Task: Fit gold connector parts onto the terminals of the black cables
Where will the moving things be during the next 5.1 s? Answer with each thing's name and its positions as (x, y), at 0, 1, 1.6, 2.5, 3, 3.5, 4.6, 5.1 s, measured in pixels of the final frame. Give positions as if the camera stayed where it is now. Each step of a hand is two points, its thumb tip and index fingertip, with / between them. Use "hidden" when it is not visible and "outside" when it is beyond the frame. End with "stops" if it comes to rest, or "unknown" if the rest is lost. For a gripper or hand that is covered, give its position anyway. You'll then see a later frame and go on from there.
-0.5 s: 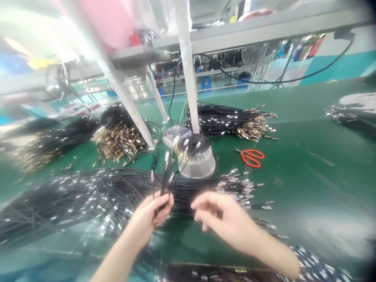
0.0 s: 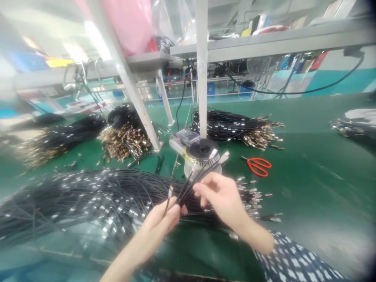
bunch of black cables with silver terminals: (187, 190) (187, 203) (196, 200) (137, 187) (213, 195) (214, 216) (211, 217) (209, 223)
left hand: (180, 205)/(185, 216) (178, 205)/(182, 228) (185, 207)/(191, 209) (146, 190)/(149, 215) (243, 185)/(242, 230) (209, 200)/(213, 205) (226, 231)/(224, 230) (230, 229)/(220, 216)
right hand: (193, 185)/(199, 191) (183, 192)/(185, 196) (205, 182)/(200, 189) (202, 207)/(197, 222) unknown

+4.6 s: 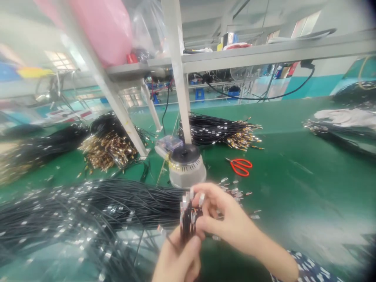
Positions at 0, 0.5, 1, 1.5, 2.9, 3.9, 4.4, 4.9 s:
bunch of black cables with silver terminals: (188, 221) (186, 227) (157, 220) (159, 225) (161, 222) (175, 224) (175, 223) (178, 225)
small gold strip: hidden hidden hidden hidden (168, 162) (206, 227) (202, 223) (198, 220)
small gold strip: hidden hidden hidden hidden hidden (215, 226) (209, 215) (204, 206)
left hand: (201, 234)/(203, 233) (204, 231)/(200, 220) (172, 213)/(176, 221) (187, 218)/(187, 222) (184, 219)/(184, 224) (199, 227)/(194, 223) (200, 223)/(195, 230) (198, 227)/(193, 218)
right hand: (193, 224)/(189, 195) (186, 217)/(177, 208) (189, 209)/(192, 213) (178, 198)/(180, 199) (180, 161)/(173, 160) (202, 209)/(212, 239) (200, 219)/(197, 222) (200, 223)/(204, 227)

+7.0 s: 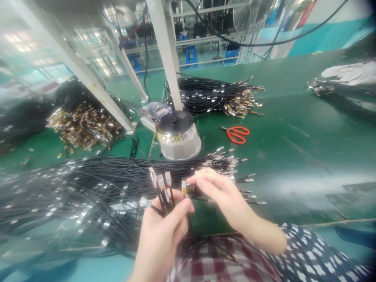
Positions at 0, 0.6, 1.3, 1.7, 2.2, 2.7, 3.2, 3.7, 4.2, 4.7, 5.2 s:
bunch of black cables with silver terminals: (166, 200) (165, 202) (167, 203) (172, 201) (164, 199) (169, 201) (173, 203) (174, 205) (174, 206) (161, 200) (159, 200)
small gold strip: hidden hidden hidden (191, 172) (192, 173) (198, 182) (196, 193) (197, 193) (196, 196) (182, 192) (184, 189)
left hand: (190, 195)/(184, 201) (189, 195)/(187, 204) (194, 200)/(192, 211) (194, 197)/(196, 196) (187, 192)/(190, 196) (193, 196)/(187, 185) (196, 199)/(194, 191) (197, 201)/(195, 192) (196, 202)/(194, 193) (183, 191)/(183, 204) (186, 195)/(183, 194)
right hand: (195, 181)/(187, 187) (186, 189)/(191, 198) (186, 198)/(190, 197) (192, 175)/(191, 188) (193, 183)/(198, 192) (197, 182)/(205, 175) (199, 195)/(210, 181) (200, 198)/(210, 179) (203, 196)/(207, 182) (192, 180)/(195, 184) (189, 190)/(191, 195)

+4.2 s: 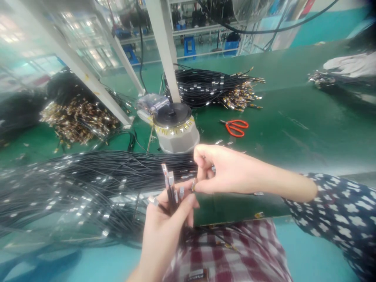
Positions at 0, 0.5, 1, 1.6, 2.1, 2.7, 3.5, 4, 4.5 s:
bunch of black cables with silver terminals: (172, 197) (159, 191) (157, 191) (155, 193) (156, 193) (157, 194) (157, 191) stops
small gold strip: (194, 186) (180, 183) (181, 181) (177, 182) (178, 182) (179, 182) (178, 179) stops
left hand: (194, 193)/(192, 185) (181, 183)/(181, 195) (183, 186)/(181, 185) (180, 187)/(176, 189) (181, 186)/(177, 189) (182, 186)/(180, 186) (183, 187)/(176, 188) (182, 185)/(177, 187) (180, 184)/(178, 191)
right hand: (201, 187)/(205, 173) (190, 171)/(193, 176) (187, 181)/(189, 186) (177, 183)/(185, 188) (177, 180)/(185, 187) (177, 178)/(185, 184) (180, 175)/(184, 184) (184, 171)/(180, 176) (179, 173)/(181, 183)

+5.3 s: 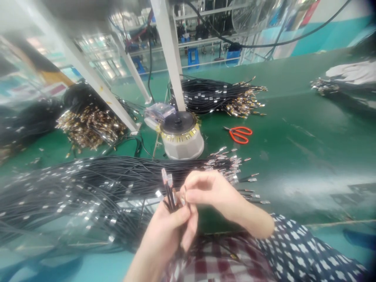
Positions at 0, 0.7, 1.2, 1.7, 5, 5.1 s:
bunch of black cables with silver terminals: (171, 198) (178, 194) (144, 191) (177, 193) hidden (167, 189)
small gold strip: hidden hidden hidden hidden (202, 136) (197, 159)
left hand: (193, 204)/(194, 217) (199, 195)/(200, 197) (162, 188)/(167, 193) (195, 193)/(198, 192) unknown
right hand: (183, 197)/(186, 196) (194, 193)/(194, 190) (222, 248)/(231, 260) (190, 179)/(196, 189) (208, 131)/(203, 134) (211, 153)/(203, 156)

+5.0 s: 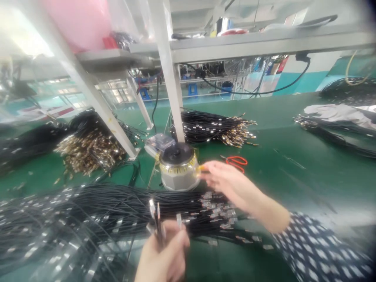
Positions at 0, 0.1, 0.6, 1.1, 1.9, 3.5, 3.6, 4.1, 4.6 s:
bunch of black cables with silver terminals: hidden (162, 230) (166, 235) (173, 234) (177, 238) (168, 227) (168, 228) (169, 230) (171, 231)
small gold strip: (200, 169) (194, 195) (194, 222) (202, 219) (194, 233) (185, 226) (185, 227) (185, 228) hidden
right hand: (205, 165)/(200, 167) (208, 189)/(201, 191) (209, 228)/(199, 227) (203, 227)/(206, 234) (197, 239)/(201, 243) (191, 224)/(189, 228) (188, 227)/(190, 232) (186, 226)/(192, 238) (187, 233)/(193, 233)

